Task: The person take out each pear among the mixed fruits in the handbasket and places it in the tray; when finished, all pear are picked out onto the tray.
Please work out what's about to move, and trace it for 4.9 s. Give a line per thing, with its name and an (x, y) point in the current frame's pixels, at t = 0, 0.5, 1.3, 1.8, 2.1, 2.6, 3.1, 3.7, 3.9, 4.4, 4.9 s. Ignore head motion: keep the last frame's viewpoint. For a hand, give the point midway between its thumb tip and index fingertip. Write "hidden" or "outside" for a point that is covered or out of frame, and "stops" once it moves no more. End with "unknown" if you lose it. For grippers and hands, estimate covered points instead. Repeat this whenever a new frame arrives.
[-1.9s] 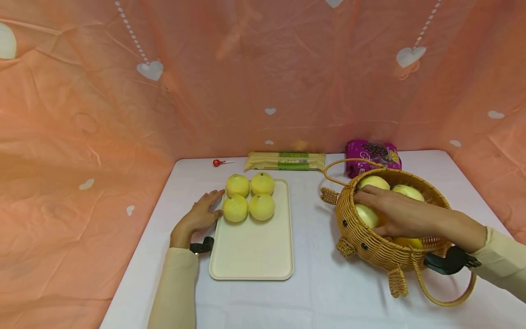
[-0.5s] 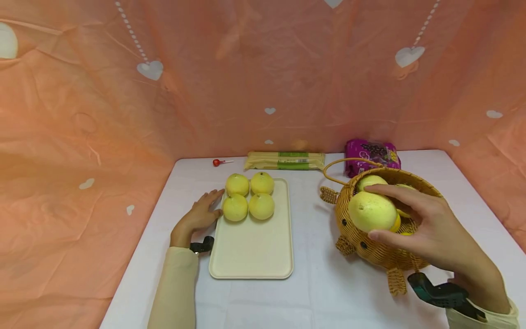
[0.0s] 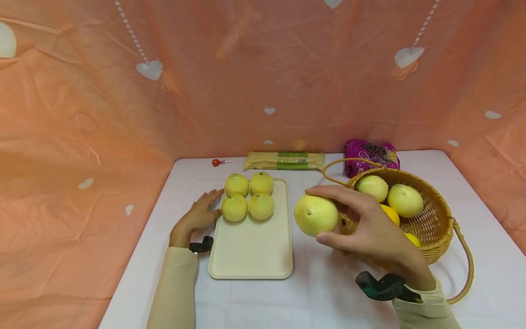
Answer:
pale yellow pear: (316, 216) (262, 220) (233, 233) (231, 237) (229, 236) (229, 233) stops
right hand: (309, 216) (255, 220) (226, 232) (223, 236) (221, 234) (222, 231) (236, 235) (341, 250) (385, 239) (401, 198) (379, 189)

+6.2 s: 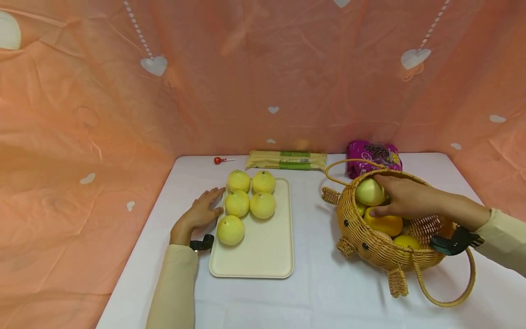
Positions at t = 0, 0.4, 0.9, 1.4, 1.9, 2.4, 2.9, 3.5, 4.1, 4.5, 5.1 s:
pale yellow pear: (371, 192) (368, 193) (369, 197) (386, 204) (426, 210) (389, 218) (316, 215) (269, 217) (259, 227) stops
right hand: (367, 197) (365, 197) (360, 199) (375, 208) (416, 209) (383, 218) (309, 214) (262, 216) (253, 226) (250, 230) (256, 228)

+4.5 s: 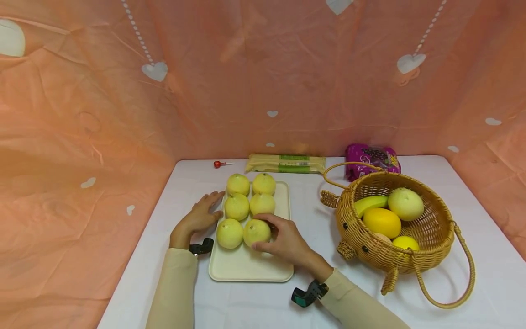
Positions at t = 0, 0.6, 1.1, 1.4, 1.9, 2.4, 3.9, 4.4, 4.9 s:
right hand: (249, 232) (255, 230) (262, 228) (303, 231) (390, 218) (402, 201) (403, 216) (401, 214) (398, 216)

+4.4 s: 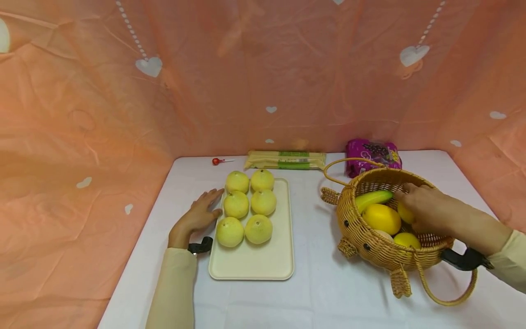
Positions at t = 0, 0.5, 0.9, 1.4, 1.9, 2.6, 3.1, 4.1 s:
pale yellow pear: (409, 209) (409, 209) (404, 203) (400, 207) (345, 204) (271, 227) (244, 253) (244, 261)
right hand: (403, 211) (400, 213) (394, 203) (392, 205) (340, 202) (264, 221) (237, 250) (234, 260)

